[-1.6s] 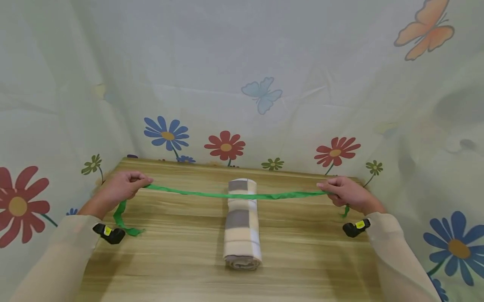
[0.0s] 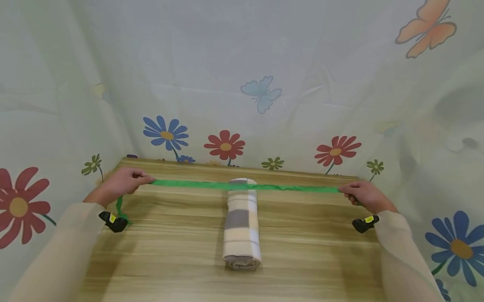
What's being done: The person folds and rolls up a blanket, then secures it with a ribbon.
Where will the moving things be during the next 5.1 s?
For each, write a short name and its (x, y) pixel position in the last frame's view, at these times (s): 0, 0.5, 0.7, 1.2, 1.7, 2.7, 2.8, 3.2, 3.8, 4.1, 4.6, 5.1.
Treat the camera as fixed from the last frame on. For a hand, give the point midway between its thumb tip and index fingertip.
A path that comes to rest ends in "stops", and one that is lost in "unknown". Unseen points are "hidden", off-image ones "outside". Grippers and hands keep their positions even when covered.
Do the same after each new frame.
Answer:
green ribbon: (231, 186) (228, 175) (224, 181) (223, 184) stops
rolled plaid blanket: (242, 223) (242, 223) (242, 223) (242, 223) (242, 223) (242, 223) (242, 223) (243, 225) (255, 206) (257, 197) (254, 193) (252, 194)
left hand: (152, 180) (165, 166) (168, 169) (162, 177) (160, 176) (213, 206) (219, 210) (232, 219) (242, 201) (244, 192) (241, 188) (237, 186)
right hand: (332, 190) (324, 178) (321, 179) (325, 189) (332, 192) (281, 203) (271, 208) (250, 215) (256, 199) (259, 191) (256, 188) (256, 186)

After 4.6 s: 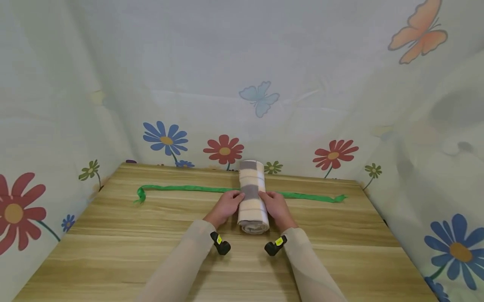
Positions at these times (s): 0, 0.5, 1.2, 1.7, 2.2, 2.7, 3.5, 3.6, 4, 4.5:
green ribbon: (224, 190) (224, 190) (214, 190) (214, 191) (227, 205) (226, 213) stops
rolled plaid blanket: (253, 196) (251, 197) (252, 198) (252, 199) (247, 212) (246, 219) stops
left hand: (240, 192) (236, 190) (236, 196) (234, 203) (230, 212) (225, 222) (209, 209) (208, 208) (204, 207) (199, 208)
right hand: (255, 192) (255, 190) (256, 192) (255, 202) (251, 213) (250, 219) (269, 212) (271, 213) (278, 211) (288, 206)

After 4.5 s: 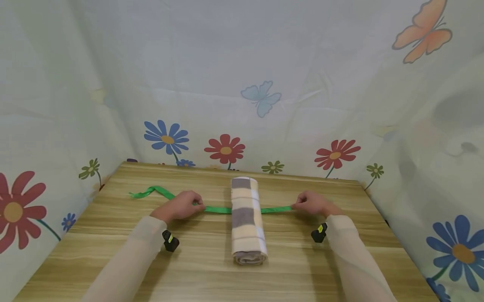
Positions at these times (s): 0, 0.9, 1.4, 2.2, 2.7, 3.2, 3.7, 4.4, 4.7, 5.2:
green ribbon: (226, 211) (227, 209) (228, 209) (229, 210) (228, 210) (229, 210) (229, 211) (230, 212) (229, 212) (258, 205)
left hand: (200, 207) (179, 201) (173, 200) (168, 200) stops
right hand: (290, 206) (331, 200) (337, 194) (325, 169) (306, 158) (286, 157) (263, 163) (236, 176) (224, 188) (202, 207)

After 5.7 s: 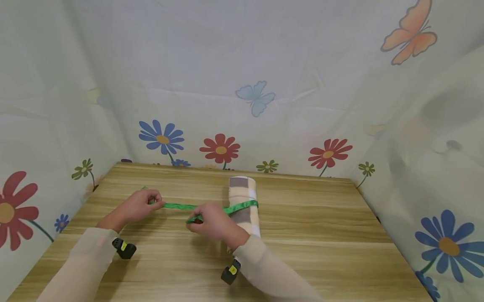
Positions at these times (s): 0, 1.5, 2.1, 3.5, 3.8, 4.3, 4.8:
green ribbon: (244, 206) (244, 206) (220, 208) (229, 215) (232, 213) (241, 208) (242, 207)
left hand: (160, 202) (160, 201) (160, 196) (187, 185) (193, 186) (203, 186) (222, 190)
right hand: (185, 225) (189, 230) (219, 203) (195, 190) (202, 190) (215, 180) (229, 164)

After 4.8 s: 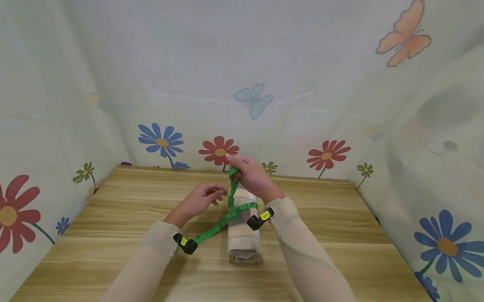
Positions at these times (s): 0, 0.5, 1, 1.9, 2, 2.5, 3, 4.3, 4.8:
left hand: (221, 191) (231, 194) (232, 196) (240, 201) (239, 201) (239, 203) stops
right hand: (227, 165) (249, 154) (290, 163) (321, 201) (321, 203) (332, 209) (317, 200) (245, 200) (248, 204)

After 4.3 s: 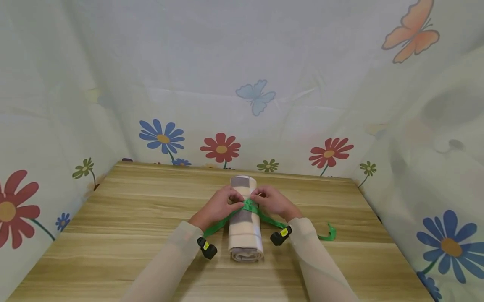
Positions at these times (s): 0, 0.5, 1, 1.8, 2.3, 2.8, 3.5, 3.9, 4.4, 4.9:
left hand: (239, 202) (238, 202) (238, 201) (239, 202) (239, 203) (238, 203) (227, 208) (227, 215) (226, 219) (226, 220)
right hand: (246, 198) (249, 202) (249, 208) (247, 199) (248, 205) (249, 200) (246, 202) (245, 197) stops

